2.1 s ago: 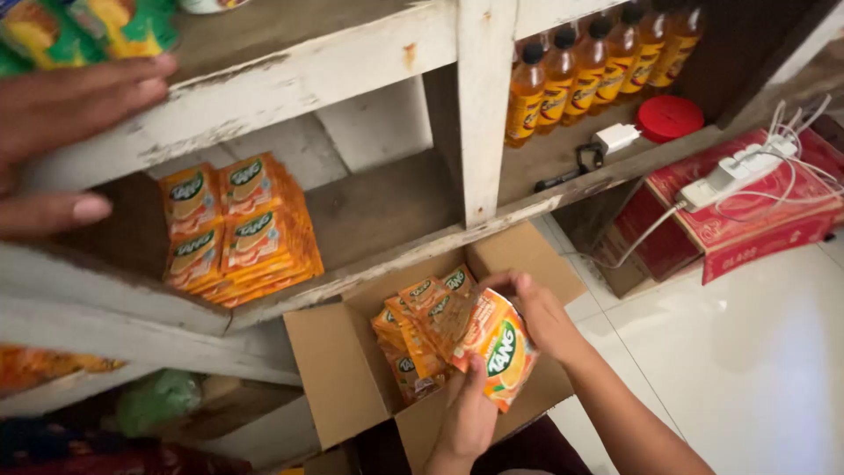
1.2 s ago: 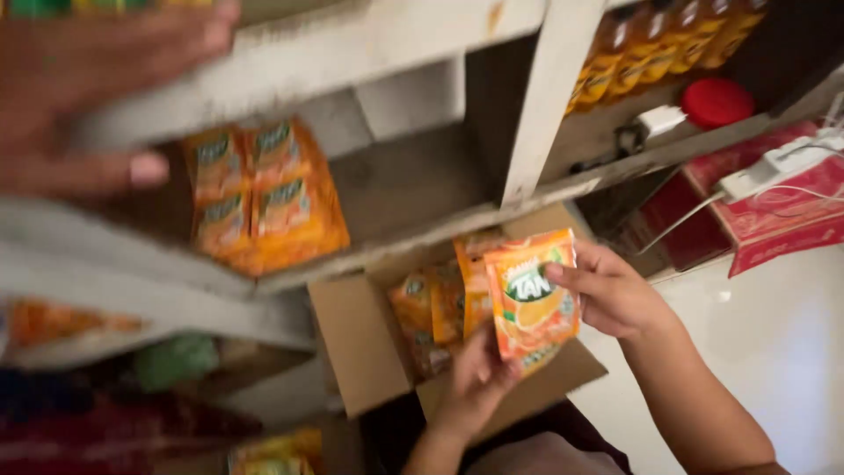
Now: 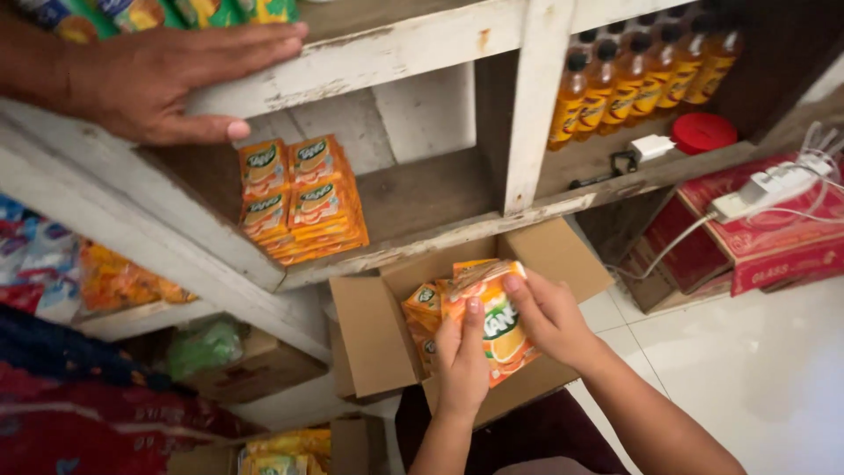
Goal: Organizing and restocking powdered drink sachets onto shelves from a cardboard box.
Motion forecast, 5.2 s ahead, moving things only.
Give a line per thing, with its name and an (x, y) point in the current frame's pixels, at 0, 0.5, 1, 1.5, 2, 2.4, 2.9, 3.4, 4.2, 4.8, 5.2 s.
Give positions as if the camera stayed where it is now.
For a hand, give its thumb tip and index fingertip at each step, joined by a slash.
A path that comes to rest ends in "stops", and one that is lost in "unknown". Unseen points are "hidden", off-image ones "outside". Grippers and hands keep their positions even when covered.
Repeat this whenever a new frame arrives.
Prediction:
strip of orange Tang sachets: (494, 325) (469, 321) (475, 336) (473, 331) (481, 328) (495, 313) (489, 303) (472, 264) (465, 185) (430, 150) (438, 166)
left hand: (472, 303)/(492, 291) (443, 322)/(459, 298) (438, 353)/(460, 321) (442, 338)/(464, 306) (448, 304)/(482, 304) (498, 341)/(512, 330) (478, 297)/(489, 298) (449, 222)/(451, 223) (424, 51)/(429, 47) outside outside
right hand: (511, 282)/(498, 287) (496, 322)/(487, 279) (505, 272)/(511, 212) (491, 300)/(479, 252) (544, 265)/(526, 303) (518, 273)/(495, 282) (515, 275)/(501, 259) (497, 215)/(494, 216) (492, 33)/(488, 39) (478, 170)/(464, 147) (492, 215)/(482, 189)

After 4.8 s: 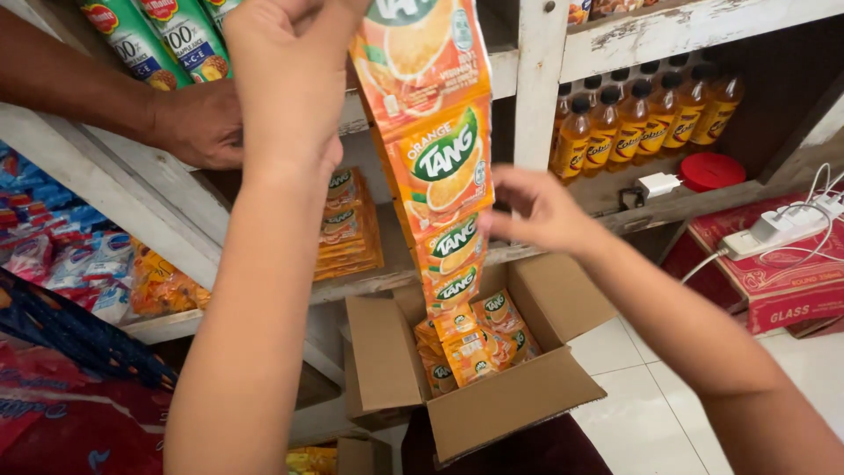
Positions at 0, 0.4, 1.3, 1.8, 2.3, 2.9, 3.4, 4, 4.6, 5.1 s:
strip of orange Tang sachets: (443, 198) (450, 211) (506, 219) (515, 236) (534, 229) (558, 237) (519, 236) (482, 243) (483, 237) (482, 232)
left hand: outside (353, 65)/(364, 63) (440, 264)/(446, 269) (490, 356)/(495, 315) (474, 321)/(475, 314) (447, 283)/(454, 281) (416, 186)/(434, 188) (429, 159)/(444, 158) (424, 169)/(431, 169) (507, 245)/(455, 211)
right hand: (487, 216)/(474, 195) (498, 256)/(489, 233) (544, 127)/(537, 116) (565, 120)/(568, 113) (618, 87)/(657, 90) (671, 64)/(725, 19) (577, 112)/(587, 79) (498, 156)/(508, 128) (486, 147)/(498, 113) (497, 162)/(510, 133)

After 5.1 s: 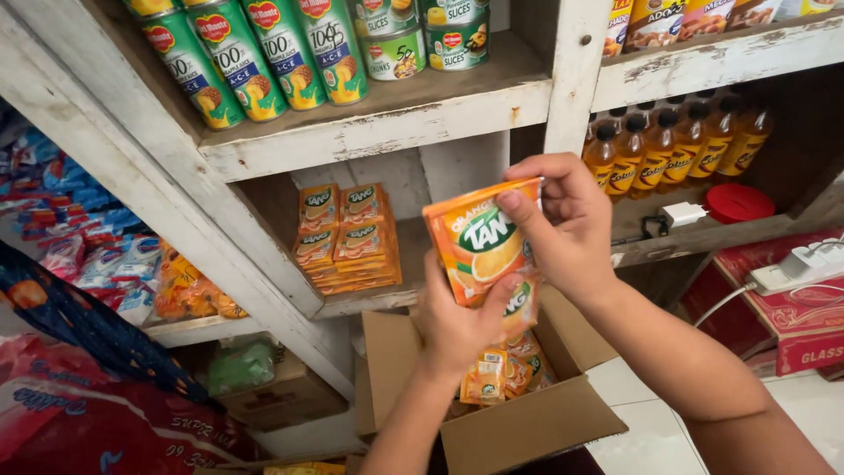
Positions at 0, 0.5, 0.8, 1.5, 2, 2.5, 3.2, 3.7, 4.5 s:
strip of orange Tang sachets: (491, 264) (475, 273) (470, 281) (460, 260) (493, 161) (495, 133) (471, 232) (462, 288) (466, 314)
left hand: (515, 277)/(464, 242) (481, 282)/(451, 249) (468, 282)/(445, 254) (435, 249)/(424, 228) (494, 359)/(488, 334) (460, 316)/(472, 322) (403, 265)/(424, 254) (389, 255)/(409, 245) (429, 289)/(439, 275)
right hand: (506, 198)/(520, 171) (487, 261)/(476, 231) (484, 261)/(471, 235) (467, 250)/(452, 233) (510, 127)/(490, 111) (516, 88)/(489, 64) (486, 203)/(464, 204) (471, 265)/(465, 255) (461, 297)/(469, 266)

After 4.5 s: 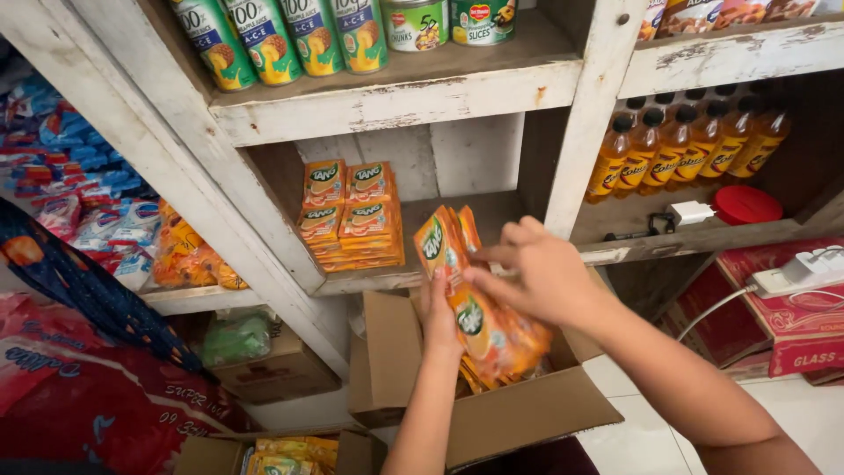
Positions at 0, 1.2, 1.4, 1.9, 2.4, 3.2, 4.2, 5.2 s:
strip of orange Tang sachets: (475, 297) (475, 338) (470, 341) (458, 351) (460, 354) (454, 324) (331, 219) (316, 213)
left hand: (437, 271)/(447, 257) (471, 303)/(475, 303) (468, 306)/(471, 307) (456, 318)/(463, 312) (450, 324)/(451, 320) (437, 295)/(427, 284) (302, 196)/(317, 196) (348, 231)/(324, 195)
right hand: (473, 279)/(482, 249) (479, 302)/(454, 324) (478, 306)/(453, 323) (465, 318)/(439, 338) (462, 317)/(450, 327) (455, 292)/(443, 299) (340, 180)/(330, 182) (343, 191)/(338, 183)

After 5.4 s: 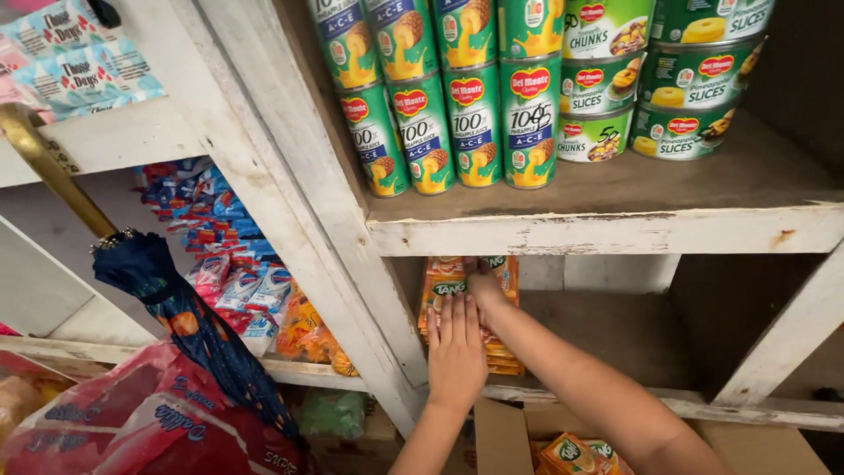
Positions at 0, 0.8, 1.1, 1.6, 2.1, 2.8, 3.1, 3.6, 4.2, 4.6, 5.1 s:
strip of orange Tang sachets: hidden hidden hidden hidden hidden hidden (600, 466) (600, 466) (595, 467) (591, 464) (636, 471)
left hand: (480, 334)/(467, 298) (480, 330)/(469, 302) (481, 328)/(473, 301) (469, 320)/(458, 294) (467, 326)/(461, 299) (489, 326)/(474, 293) (474, 321)/(460, 290) (501, 343)/(485, 305) (558, 451)/(558, 442) (565, 468)/(561, 453) (558, 444)/(573, 442)
right hand: (470, 254)/(464, 257) (475, 256)/(472, 253) (483, 255)/(483, 248) (467, 260)/(476, 246) (455, 260)/(456, 255) (451, 264)/(450, 259) (460, 254)/(457, 256) (512, 254)/(494, 253) (591, 461)/(600, 434) (588, 469)/(605, 430) (627, 426)/(626, 426)

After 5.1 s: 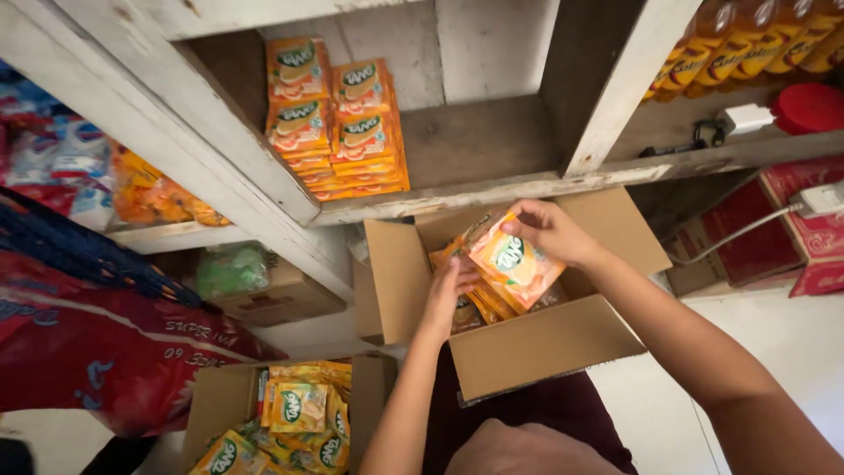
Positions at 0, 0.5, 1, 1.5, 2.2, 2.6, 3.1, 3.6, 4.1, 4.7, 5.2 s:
strip of orange Tang sachets: (512, 264) (489, 263) (506, 310) (504, 283) (515, 214) (532, 205) (523, 207) (517, 201) (510, 178) (524, 63) (533, 61)
left hand: (451, 262)/(465, 259) (486, 262)/(479, 252) (486, 271)/(498, 260) (486, 257)/(493, 251) (502, 187)/(493, 185) (488, 177)/(448, 139) (488, 144)/(487, 125) (480, 142)/(487, 139) (465, 123)/(473, 108) (509, 248)/(501, 221) (476, 220)/(483, 203)
right hand: (504, 228)/(504, 230) (499, 240)/(503, 237) (515, 295)/(511, 282) (526, 299)/(516, 288) (537, 188)/(539, 176) (547, 153)/(541, 150) (531, 131)/(530, 111) (539, 120)/(528, 124) (529, 115)/(507, 114) outside outside

